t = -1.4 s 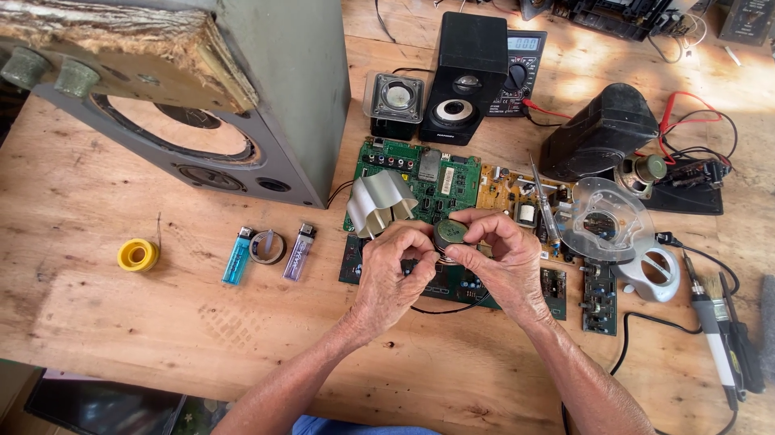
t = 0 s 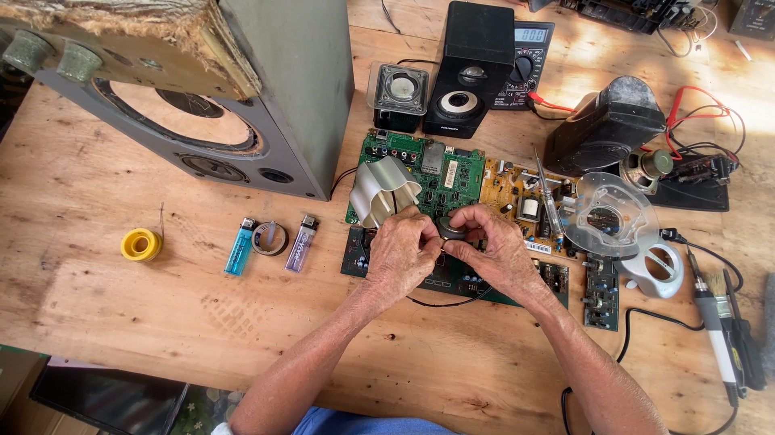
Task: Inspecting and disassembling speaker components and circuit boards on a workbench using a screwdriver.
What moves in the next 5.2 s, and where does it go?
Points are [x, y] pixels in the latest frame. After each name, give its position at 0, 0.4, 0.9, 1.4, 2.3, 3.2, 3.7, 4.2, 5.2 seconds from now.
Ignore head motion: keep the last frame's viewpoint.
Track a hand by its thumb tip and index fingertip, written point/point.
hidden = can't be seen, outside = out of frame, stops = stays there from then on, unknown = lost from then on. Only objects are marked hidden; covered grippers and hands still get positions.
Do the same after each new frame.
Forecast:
small gray metal blade: [270, 233] [270, 233] [270, 233] [270, 233] [270, 233] [270, 233] [270, 233] [319, 229] [417, 220]
left hand: [434, 243]/[431, 247] [433, 242]/[434, 246] [426, 269]/[421, 258] [420, 258]/[418, 249] [412, 251]/[414, 259] [408, 275]/[406, 246] [260, 247]/[254, 237] [274, 237]/[270, 228] [310, 237]/[295, 228]
right hand: [443, 242]/[453, 221] [445, 241]/[455, 223] [446, 242]/[455, 223] [447, 243]/[456, 226] [452, 239]/[456, 226] [485, 222]/[477, 213] [465, 227]/[467, 231] [340, 280]/[333, 277] [436, 214]/[427, 208]

